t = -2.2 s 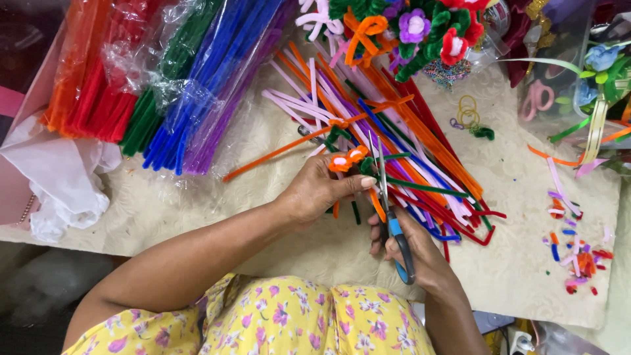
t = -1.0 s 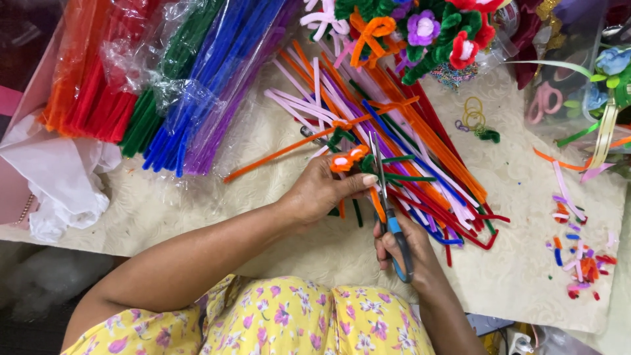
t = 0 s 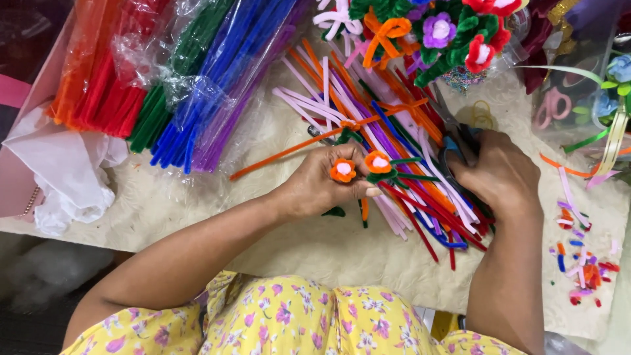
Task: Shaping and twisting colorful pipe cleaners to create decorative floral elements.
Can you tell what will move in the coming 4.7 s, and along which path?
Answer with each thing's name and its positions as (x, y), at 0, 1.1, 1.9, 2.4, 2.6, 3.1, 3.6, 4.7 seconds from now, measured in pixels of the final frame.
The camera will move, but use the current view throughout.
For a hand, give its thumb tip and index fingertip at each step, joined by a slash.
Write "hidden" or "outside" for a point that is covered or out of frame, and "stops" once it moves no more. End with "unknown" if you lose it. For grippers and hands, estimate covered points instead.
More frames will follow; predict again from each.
orange pipe cleaner flower with green stem: (343, 171) (342, 154) (370, 145) (378, 155) (376, 152) (377, 153) (378, 154) (388, 210)
left hand: (377, 189)/(360, 179) (373, 166)/(371, 135) (368, 161)/(375, 125) (366, 160)/(375, 137) (366, 160)/(369, 134) (369, 159)/(369, 148) (372, 169)/(368, 152) (381, 207)/(381, 209)
right hand: (448, 153)/(476, 153) (412, 183)/(410, 169) (396, 177)/(385, 171) (402, 170)/(395, 172) (399, 169)/(394, 173) (404, 169)/(397, 171) (407, 168)/(401, 167) (391, 171)/(390, 188)

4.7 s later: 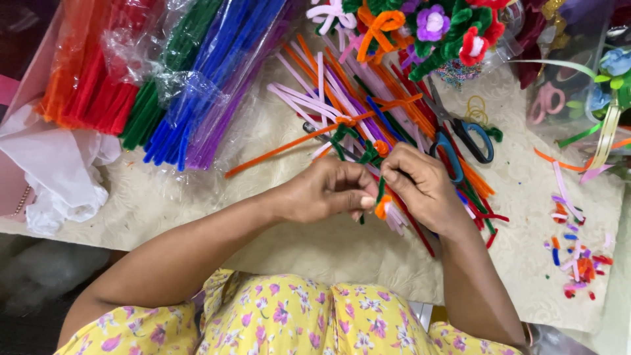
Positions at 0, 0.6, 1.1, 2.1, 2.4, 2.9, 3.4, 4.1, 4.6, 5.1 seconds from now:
orange pipe cleaner flower with green stem: (383, 205) (367, 158) (383, 199) (379, 201) (371, 173) (371, 166) (362, 177) (366, 176) stops
left hand: (375, 202)/(376, 204) (359, 159)/(357, 154) (373, 188)/(373, 189) (370, 190)/(366, 186) (360, 162)/(366, 162) (361, 172)/(369, 171) (360, 178)/(364, 174) (364, 179)/(368, 169) (361, 176)/(368, 168) (357, 175)/(368, 168)
right hand: (385, 166)/(384, 184) (364, 190)/(368, 192) (390, 160)/(387, 182) (391, 171)/(388, 186) (358, 172)/(355, 186) (366, 192)/(366, 202) (372, 190)/(379, 212) (371, 189)/(377, 214) (362, 196)/(383, 174) (369, 191)/(380, 178)

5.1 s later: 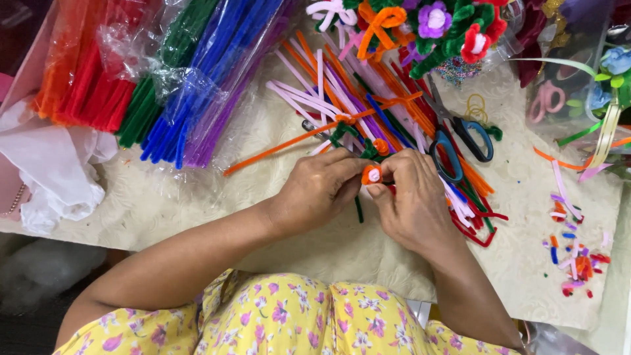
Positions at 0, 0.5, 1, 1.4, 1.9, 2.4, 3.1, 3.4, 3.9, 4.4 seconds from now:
orange pipe cleaner flower with green stem: (372, 176) (370, 178) (368, 180) (350, 137) (369, 164) (369, 163) (370, 161) (371, 161) (371, 163) (373, 175)
left hand: (359, 173)/(370, 166) (358, 180)/(370, 163) (361, 183)/(370, 171) (348, 146)/(355, 141) (370, 178)/(373, 164) (364, 166)/(364, 159) (366, 168)/(366, 159) (365, 174)/(363, 166) (365, 174)/(361, 168) (360, 178)/(357, 179)
right hand: (371, 190)/(382, 177) (372, 174)/(374, 179) (372, 176)/(374, 183) (399, 185)/(406, 175) (380, 170)/(380, 175) (378, 174)/(377, 184) (377, 171)/(378, 179) (383, 177)/(373, 188) (383, 173)/(383, 153) (363, 181)/(363, 159)

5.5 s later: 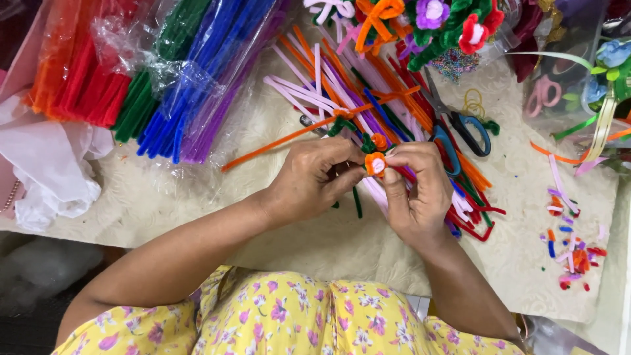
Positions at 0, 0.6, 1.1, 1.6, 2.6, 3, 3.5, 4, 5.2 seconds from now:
orange pipe cleaner flower with green stem: (376, 165) (348, 113) (347, 104) (349, 107) (366, 124) (363, 120) (354, 109) (355, 111) (377, 126)
short bent green pipe cleaner piece: (335, 204) (326, 202) (312, 249) (325, 216) (356, 141) (352, 135) (350, 127) (345, 125) (360, 132)
left hand: (367, 167)/(365, 163) (345, 132)/(348, 116) (341, 126)/(348, 120) (345, 129)/(351, 128) (353, 147)/(359, 138) (354, 142)/(357, 127) (344, 130)/(350, 116) (336, 123)/(340, 120) (354, 145)/(361, 142)
right hand: (389, 166)/(390, 159) (333, 208)/(340, 201) (347, 233)/(342, 236) unknown

